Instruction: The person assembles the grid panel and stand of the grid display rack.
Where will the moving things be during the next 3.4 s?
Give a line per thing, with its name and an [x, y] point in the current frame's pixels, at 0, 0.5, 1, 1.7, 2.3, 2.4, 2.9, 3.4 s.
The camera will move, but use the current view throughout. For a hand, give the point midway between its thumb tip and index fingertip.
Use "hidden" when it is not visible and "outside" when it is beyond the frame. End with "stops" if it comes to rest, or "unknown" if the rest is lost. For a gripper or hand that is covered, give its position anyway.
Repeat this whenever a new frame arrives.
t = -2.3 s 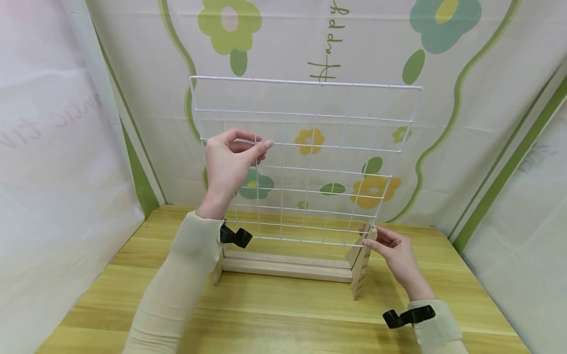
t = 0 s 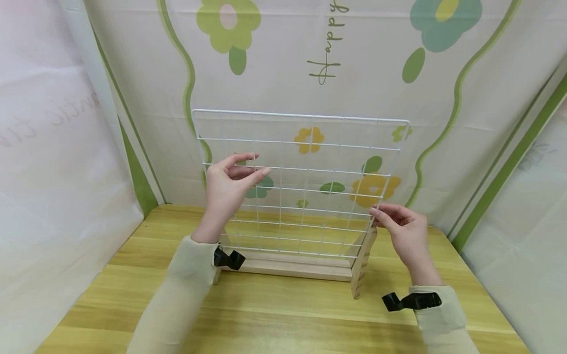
white wire grid panel: [295, 190] [295, 190] [295, 190] [295, 190] [293, 191] [293, 192] [293, 200] [293, 205]
left hand: [262, 164] [223, 175] [205, 182] [208, 181] [208, 183] [208, 185] [211, 191] [210, 195]
right hand: [376, 210] [377, 210] [377, 210] [380, 206] [382, 197] [382, 198] [379, 205] [375, 211]

